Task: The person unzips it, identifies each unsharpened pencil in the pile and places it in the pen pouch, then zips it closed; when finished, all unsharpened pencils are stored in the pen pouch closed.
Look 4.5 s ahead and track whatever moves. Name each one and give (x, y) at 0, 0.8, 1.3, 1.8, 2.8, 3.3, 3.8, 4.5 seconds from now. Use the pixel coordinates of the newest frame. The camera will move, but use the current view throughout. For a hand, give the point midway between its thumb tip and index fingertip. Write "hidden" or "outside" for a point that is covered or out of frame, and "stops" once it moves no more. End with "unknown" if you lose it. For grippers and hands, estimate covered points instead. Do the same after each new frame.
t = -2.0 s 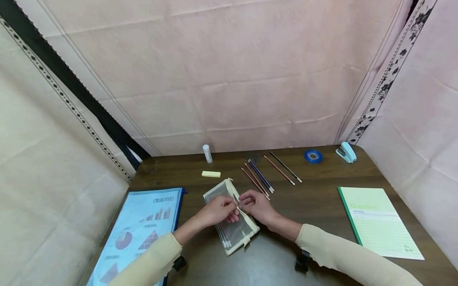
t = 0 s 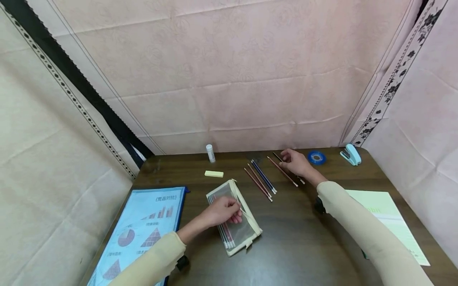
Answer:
dark unsharpened pencil: (289, 168) (289, 168) (288, 169) (289, 169) (280, 165) (268, 177) (257, 195) (246, 199)
right hand: (279, 159) (282, 164) (282, 164) (283, 164) (276, 160) (264, 172) (251, 187) (243, 194)

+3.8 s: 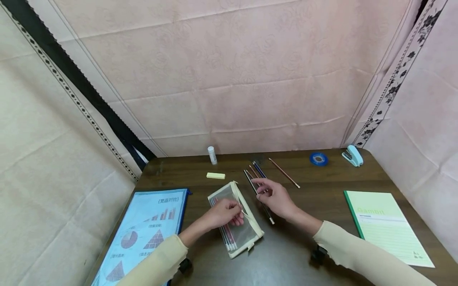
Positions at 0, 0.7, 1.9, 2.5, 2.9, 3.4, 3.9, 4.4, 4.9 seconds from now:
dark unsharpened pencil: (258, 196) (248, 200) hidden hidden hidden hidden hidden hidden hidden
left hand: (241, 213) (242, 212) (242, 212) (241, 213) (241, 214) (240, 215) (232, 189) (229, 180) (231, 183)
right hand: (253, 188) (245, 195) (244, 198) (240, 182) (237, 180) (236, 178) stops

